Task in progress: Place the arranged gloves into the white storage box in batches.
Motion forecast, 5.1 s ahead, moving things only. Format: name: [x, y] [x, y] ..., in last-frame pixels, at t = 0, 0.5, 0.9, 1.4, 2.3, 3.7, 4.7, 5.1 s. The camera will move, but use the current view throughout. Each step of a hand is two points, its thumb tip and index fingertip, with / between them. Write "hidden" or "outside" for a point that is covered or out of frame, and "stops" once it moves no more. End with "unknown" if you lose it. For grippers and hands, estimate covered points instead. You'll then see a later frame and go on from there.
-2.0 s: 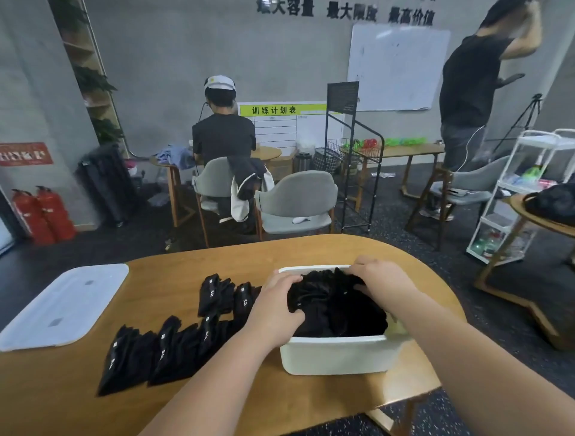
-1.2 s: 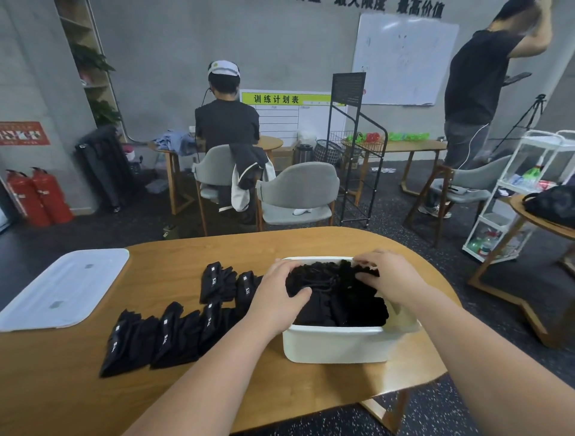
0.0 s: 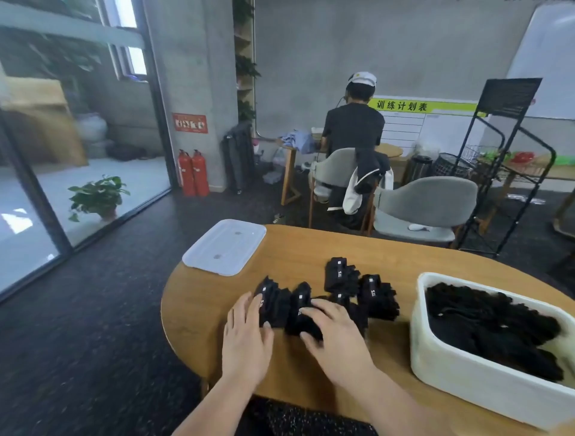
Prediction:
folded black gloves: [273, 304] [273, 304] [264, 316] [261, 329] [319, 304] hidden hidden hidden
folded black gloves: [304, 308] [304, 308] [304, 308] [304, 308] [304, 308] [304, 308] [304, 308] [297, 325]
folded black gloves: [350, 313] [350, 313] [350, 313] [350, 313] [350, 313] [350, 313] [350, 313] [340, 320]
left hand: [265, 323]/[259, 297] [258, 323]/[262, 304] [249, 315]/[245, 304] [256, 320]/[244, 307] [320, 300]/[311, 273] [346, 323]/[348, 307] [293, 332]/[297, 317] [290, 320]/[281, 316]
right hand: [302, 329]/[302, 305] [276, 347]/[273, 322] [277, 353]/[271, 330] [282, 350]/[277, 325] [331, 308]/[344, 278] [469, 329]/[453, 317] [314, 350]/[317, 333] [314, 362]/[307, 346]

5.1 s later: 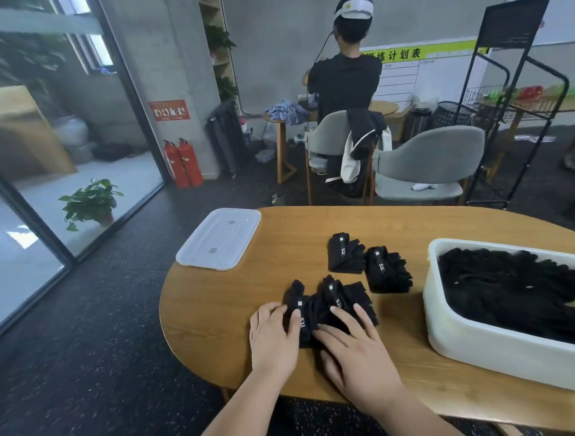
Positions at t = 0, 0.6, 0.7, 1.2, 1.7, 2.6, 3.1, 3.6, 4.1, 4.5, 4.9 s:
folded black gloves: [304, 313] [293, 316] [292, 314] [324, 294] [415, 279] outside [566, 312] hidden hidden hidden hidden
folded black gloves: [349, 303] [363, 299] [363, 297] [359, 311] [359, 311] [359, 311] [359, 311] [359, 311] [359, 311] [359, 311] [348, 311]
left hand: [294, 310]/[286, 306] [287, 306]/[275, 300] [285, 308]/[274, 298] [315, 292]/[318, 278] [414, 278]/[394, 253] [506, 311]/[502, 303] [506, 319]/[493, 317] [431, 315]/[424, 287] [336, 330]/[326, 306] [334, 333]/[314, 300] [316, 331]/[315, 301]
right hand: [325, 353]/[316, 335] [333, 331]/[336, 298] [333, 330]/[337, 297] [342, 287]/[340, 269] [432, 283]/[427, 253] outside outside/[561, 311] [518, 290]/[499, 272] [364, 314]/[359, 281] [353, 342]/[358, 307] [356, 345]/[355, 318]

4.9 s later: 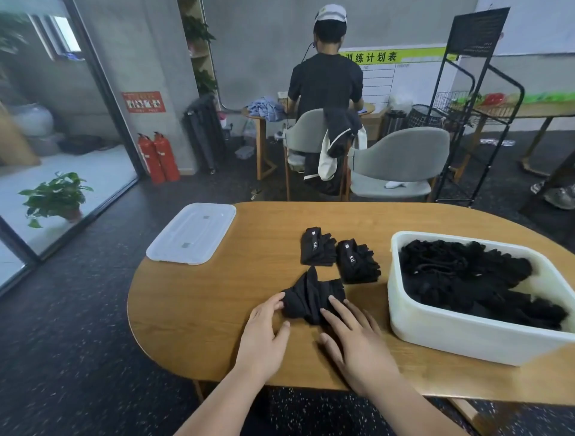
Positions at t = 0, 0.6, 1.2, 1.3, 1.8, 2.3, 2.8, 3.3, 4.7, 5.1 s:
folded black gloves: [313, 298] [322, 306] [329, 316] [330, 317] [338, 288] [416, 260] [424, 271] [419, 275] stops
folded black gloves: [318, 247] [318, 247] [318, 247] [318, 247] [318, 247] [318, 247] [318, 247] [318, 247] [314, 242] [307, 250]
left hand: [285, 321]/[285, 292] [303, 299]/[299, 280] [320, 299]/[323, 289] [319, 300]/[319, 286] [325, 278]/[312, 243] [380, 259]/[364, 232] [400, 277]/[381, 252] [398, 278]/[379, 255] [294, 300]/[284, 280] [289, 302]/[283, 281]
right hand: [323, 332]/[323, 307] [342, 323]/[331, 311] [338, 323]/[333, 311] [339, 320]/[333, 311] [343, 283]/[356, 263] [425, 254]/[425, 235] [433, 275]/[432, 253] [430, 283]/[414, 261] [301, 272]/[309, 246] [295, 280]/[302, 259]

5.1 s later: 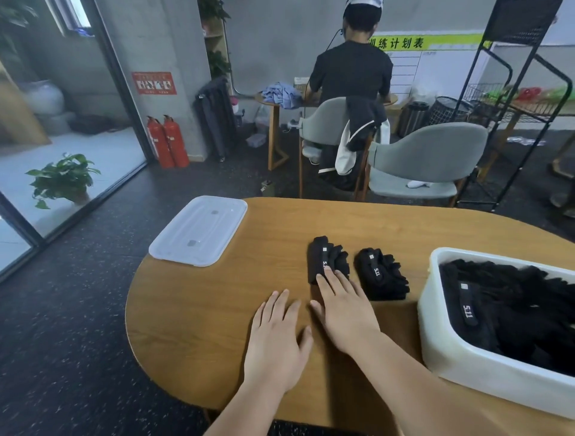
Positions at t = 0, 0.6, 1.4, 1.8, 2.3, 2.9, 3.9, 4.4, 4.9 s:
folded black gloves: [327, 260] [333, 330] [343, 336] [334, 330] [418, 309] [565, 318] [530, 321] stops
left hand: [307, 322]/[299, 294] [315, 334]/[306, 315] [335, 315]/[319, 313] [328, 312]/[309, 292] [401, 279]/[375, 250] [479, 313]/[488, 288] [502, 330]/[493, 308] [412, 318]/[405, 286] [341, 337]/[327, 306]
right hand: [313, 295]/[321, 269] [336, 366]/[325, 346] [354, 351]/[346, 343] [356, 340]/[364, 308] [416, 295]/[432, 257] [573, 310]/outside [527, 322]/[521, 300] [487, 289]/[479, 264] [373, 303]/[363, 274]

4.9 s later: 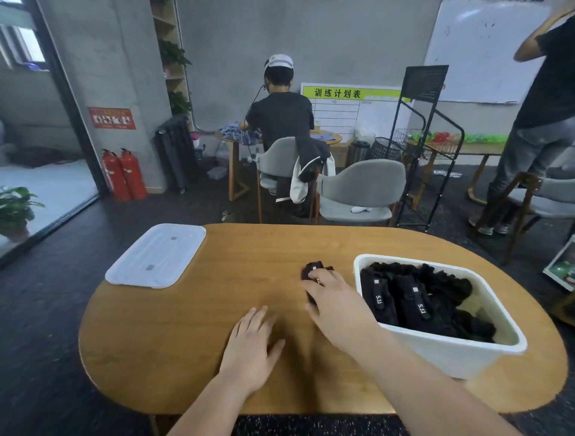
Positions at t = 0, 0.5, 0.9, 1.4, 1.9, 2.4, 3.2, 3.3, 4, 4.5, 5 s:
folded black gloves: [315, 274] [319, 276] [317, 283] [297, 315] [302, 340] [303, 346] [302, 313] [316, 309] [473, 292] [454, 300] [453, 305]
left hand: [285, 334]/[276, 312] [281, 333]/[274, 309] [281, 332]/[274, 308] [277, 334]/[272, 318] [282, 338]/[276, 322] [297, 330]/[287, 323] [299, 304]/[286, 277] [314, 300]/[300, 274] [409, 304]/[404, 281] [412, 313]/[403, 288] [416, 315]/[402, 291]
right hand: [307, 299]/[300, 277] [297, 303]/[307, 278] [304, 304]/[310, 292] [300, 341]/[299, 326] [307, 351]/[310, 326] [309, 355]/[310, 336] [301, 328]/[323, 284] [317, 324]/[337, 282] [481, 292]/[497, 271] [465, 304]/[470, 274] [455, 311]/[443, 291]

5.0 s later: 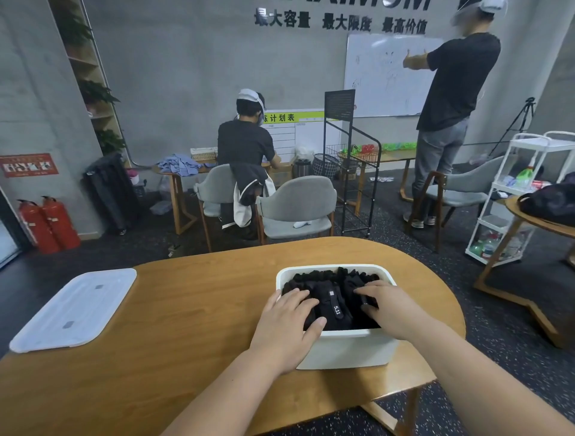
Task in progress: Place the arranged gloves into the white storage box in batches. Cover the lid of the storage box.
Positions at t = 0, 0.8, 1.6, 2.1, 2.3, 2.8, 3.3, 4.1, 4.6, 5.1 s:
white plastic box lid: [76, 308] [76, 308] [76, 308] [76, 308] [76, 308] [101, 303] [163, 317] [212, 353] [169, 340] [194, 308]
left hand: [322, 316]/[317, 296] [289, 317]/[285, 291] [122, 404]/[117, 380] [109, 360]/[100, 345] [112, 341]/[91, 327] [117, 346]/[100, 335] [152, 376]/[146, 355] [156, 412]/[150, 420] [110, 356]/[100, 329] [102, 308]/[93, 283]
right hand: [365, 305]/[356, 288] [344, 295]/[343, 269] [179, 370]/[189, 336] [184, 366]/[197, 334] [188, 371]/[201, 344] [191, 374]/[204, 347] [199, 368]/[209, 337] [223, 410]/[218, 383] [208, 338]/[198, 330] [236, 283]/[249, 257]

